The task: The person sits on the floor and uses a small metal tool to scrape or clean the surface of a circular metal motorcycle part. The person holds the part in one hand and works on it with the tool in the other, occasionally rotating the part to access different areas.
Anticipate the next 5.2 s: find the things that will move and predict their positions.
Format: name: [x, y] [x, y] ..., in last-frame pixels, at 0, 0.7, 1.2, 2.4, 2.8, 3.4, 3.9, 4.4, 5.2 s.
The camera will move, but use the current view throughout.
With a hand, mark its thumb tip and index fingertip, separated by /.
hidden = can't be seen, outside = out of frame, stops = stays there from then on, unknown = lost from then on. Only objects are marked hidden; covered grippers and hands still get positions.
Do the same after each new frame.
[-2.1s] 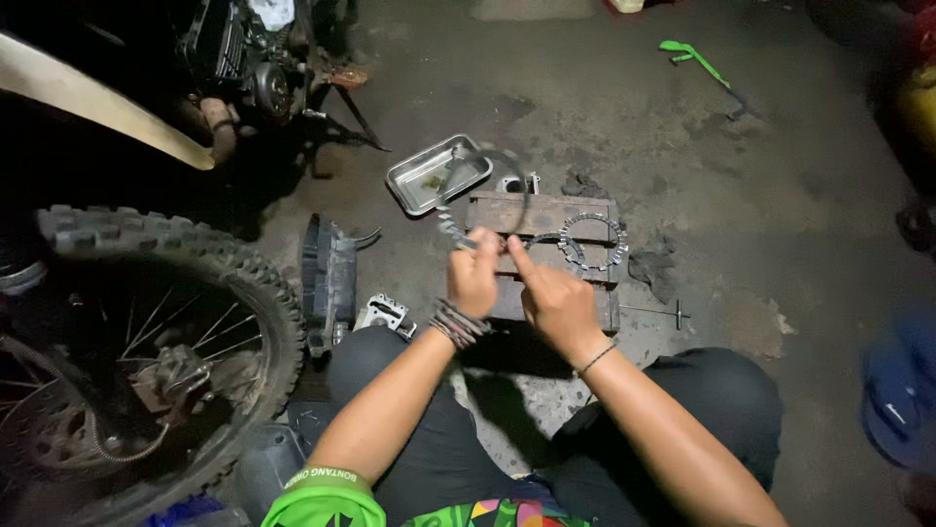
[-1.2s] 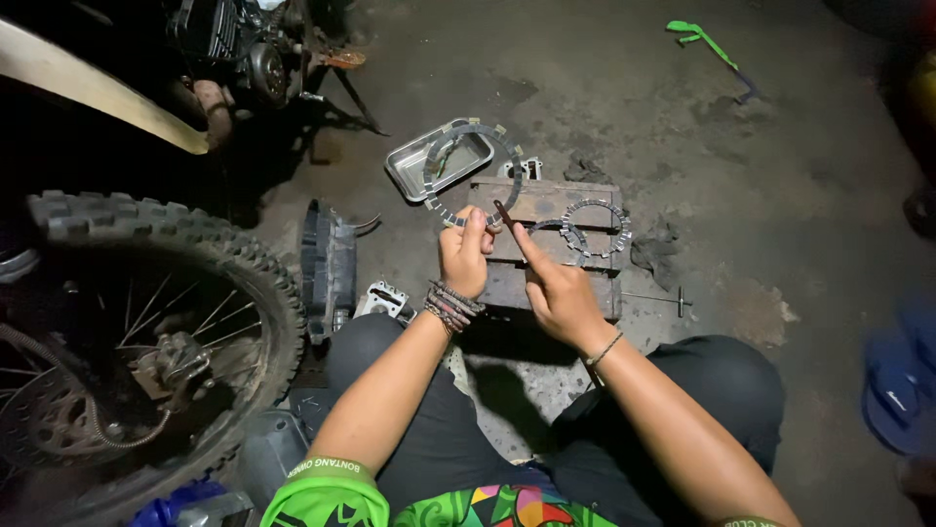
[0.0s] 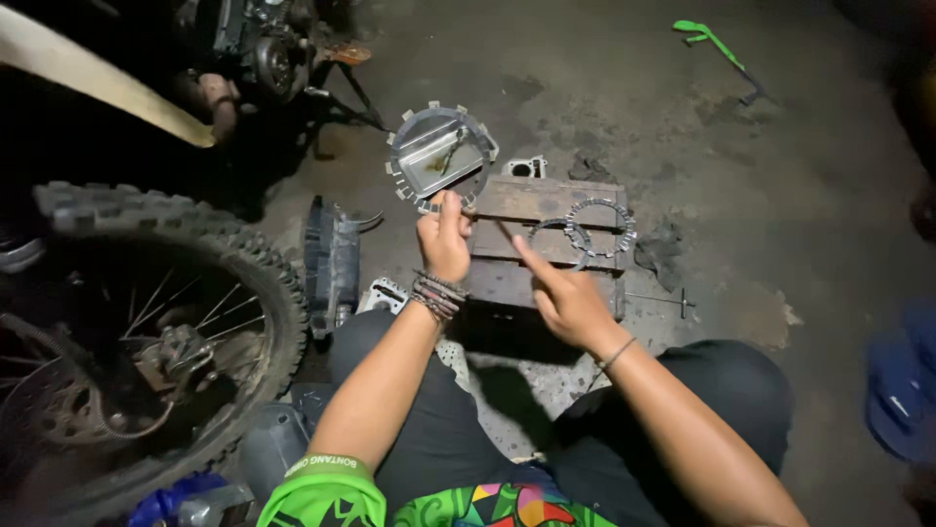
toothed metal clutch plate ring: [440, 158] [468, 170] [468, 171] [462, 167] [491, 181] [497, 180] [453, 163] [486, 178] [440, 162]
thin metal scraping tool: [507, 231] [507, 218] [506, 218] [505, 221] [512, 210] [514, 205] [504, 218] [511, 209] [500, 232]
left hand: [448, 198]/[464, 218] [474, 204]/[493, 226] [474, 207]/[486, 227] [469, 201]/[489, 225] [493, 216]/[504, 245] [500, 215]/[502, 247] [463, 197]/[481, 219] [491, 213]/[501, 242] [451, 195]/[466, 223]
right hand: [544, 295]/[519, 245] [538, 286]/[518, 233] [534, 280]/[513, 233] [537, 278]/[513, 234] [540, 274]/[521, 226] [540, 275]/[525, 224] [533, 285]/[512, 234] [538, 273]/[518, 226] [536, 291]/[507, 244]

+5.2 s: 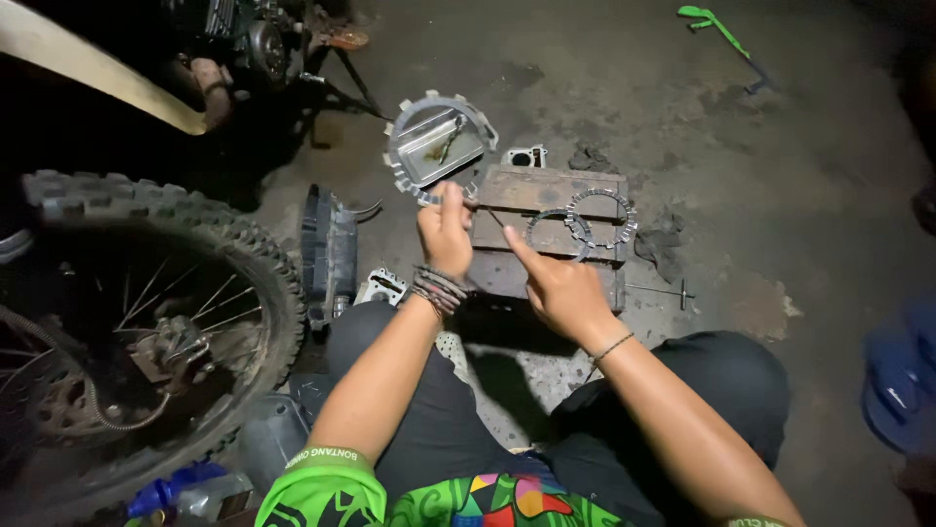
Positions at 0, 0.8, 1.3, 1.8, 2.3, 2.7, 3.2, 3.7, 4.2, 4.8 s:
toothed metal clutch plate ring: [437, 149] [469, 160] [502, 179] [451, 149] [461, 154] [459, 154] [473, 161] [429, 144] [464, 155] [487, 167]
thin metal scraping tool: [499, 221] [504, 205] [516, 195] [504, 206] [503, 208] [501, 206] [502, 201] [500, 211] [504, 207] [507, 199]
left hand: [449, 183]/[464, 212] [474, 195]/[492, 219] [506, 212]/[510, 246] [461, 183]/[480, 205] [470, 188]/[488, 213] [469, 186]/[481, 219] [478, 196]/[491, 228] [441, 179]/[457, 203] [473, 190]/[491, 215] [493, 202]/[499, 234]
right hand: [535, 281]/[506, 233] [534, 267]/[511, 220] [540, 261]/[523, 212] [536, 273]/[513, 224] [531, 274]/[510, 223] [534, 268]/[509, 222] [533, 272]/[512, 219] [536, 277]/[511, 229] [538, 273]/[514, 223] [538, 264]/[514, 217]

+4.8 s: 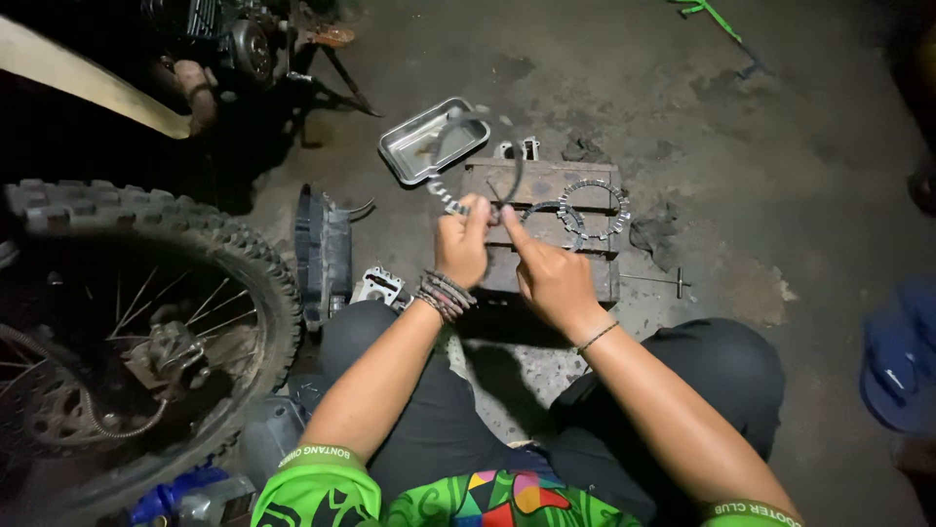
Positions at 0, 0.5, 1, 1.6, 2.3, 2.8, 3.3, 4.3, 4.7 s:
toothed metal clutch plate ring: [475, 164] [457, 155] [468, 165] [453, 159] [447, 154] [468, 164] [424, 147] [458, 158] [467, 161]
thin metal scraping tool: [496, 196] [501, 194] [496, 195] [492, 204] [491, 206] [495, 195] [495, 208] [514, 189] [501, 196]
left hand: [483, 200]/[490, 231] [465, 190]/[484, 215] [479, 204]/[496, 225] [461, 194]/[475, 221] [457, 188]/[475, 216] [475, 200]/[489, 226] [435, 182]/[451, 205] [459, 187]/[476, 206] [469, 189]/[484, 211]
right hand: [530, 260]/[504, 214] [525, 271]/[510, 211] [526, 263]/[505, 211] [526, 264]/[500, 218] [524, 273]/[500, 221] [522, 268]/[502, 214] [530, 277]/[506, 225] [539, 262]/[524, 201] [533, 269]/[513, 212]

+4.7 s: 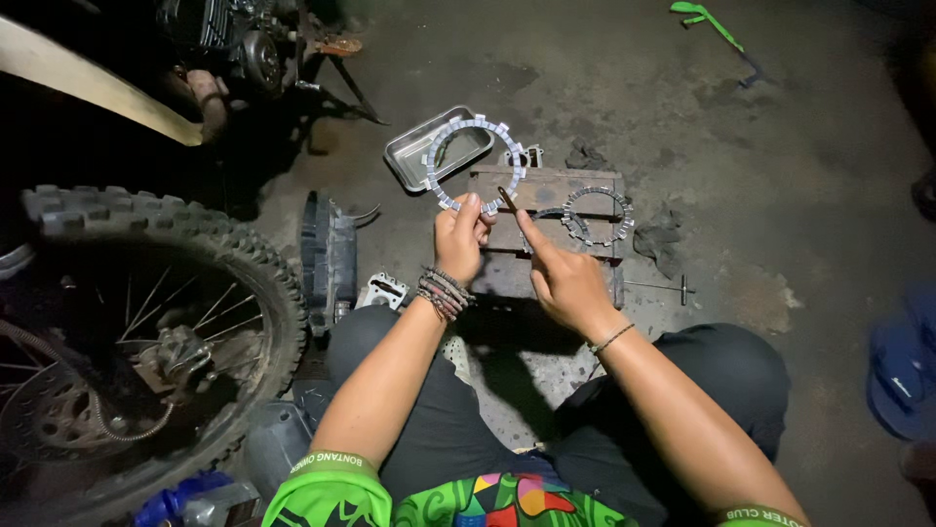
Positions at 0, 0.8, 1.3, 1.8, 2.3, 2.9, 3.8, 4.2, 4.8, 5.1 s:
toothed metal clutch plate ring: [474, 167] [483, 170] [472, 164] [467, 161] [480, 168] [504, 179] [476, 166] [470, 164] [502, 178] [470, 163]
left hand: [475, 194]/[490, 215] [484, 200]/[495, 225] [473, 195]/[487, 220] [468, 193]/[484, 217] [483, 198]/[497, 221] [505, 216]/[512, 244] [477, 194]/[477, 236] [474, 196]/[486, 225] [504, 213]/[509, 243] [475, 194]/[490, 221]

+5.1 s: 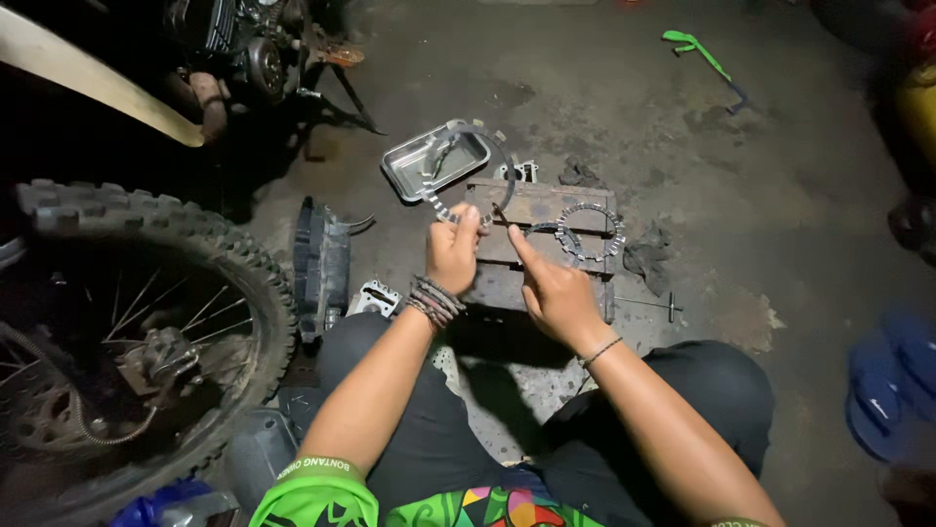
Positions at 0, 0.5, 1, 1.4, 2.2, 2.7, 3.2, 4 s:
toothed metal clutch plate ring: [468, 176] [480, 181] [499, 194] [495, 191] [484, 182] [453, 168] [474, 174] [463, 173]
left hand: [472, 206]/[486, 233] [486, 216]/[488, 247] [500, 229]/[505, 255] [492, 228]/[496, 255] [487, 215]/[494, 241] [456, 199]/[472, 225] [478, 210]/[488, 238] [464, 206]/[473, 232]

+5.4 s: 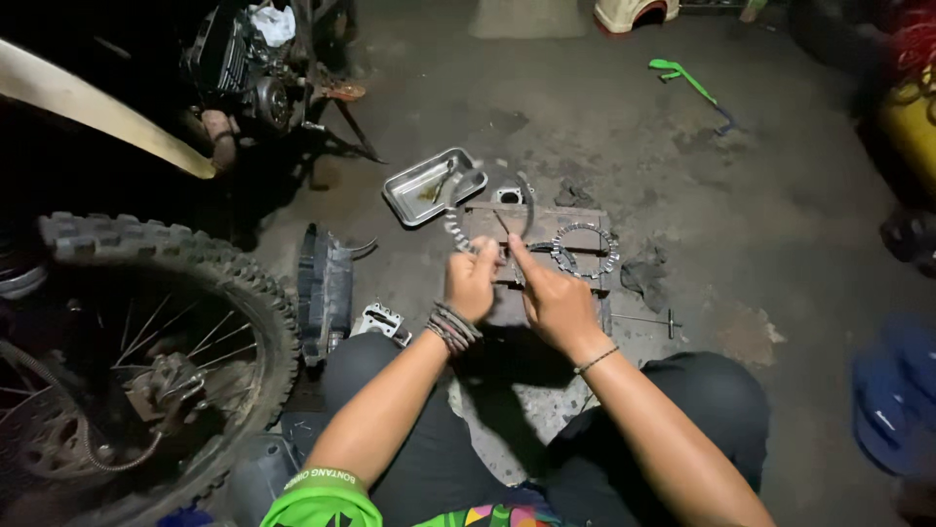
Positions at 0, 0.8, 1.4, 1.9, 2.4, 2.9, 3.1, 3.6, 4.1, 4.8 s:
toothed metal clutch plate ring: [488, 206] [422, 179] [455, 188] [481, 203] [419, 178] [444, 186] [449, 188] [471, 202] [417, 181] [471, 196]
thin metal scraping tool: [503, 224] [511, 232] [496, 236] [501, 223] [493, 248] [496, 233] [495, 236] [498, 227] stops
left hand: [494, 241]/[497, 269] [432, 210]/[448, 232] [459, 221]/[474, 246] [487, 240]/[498, 267] [429, 211]/[447, 232] [450, 219]/[469, 240] [456, 221]/[475, 244] [477, 233]/[485, 260] [430, 217]/[444, 233] [475, 230]/[483, 255]

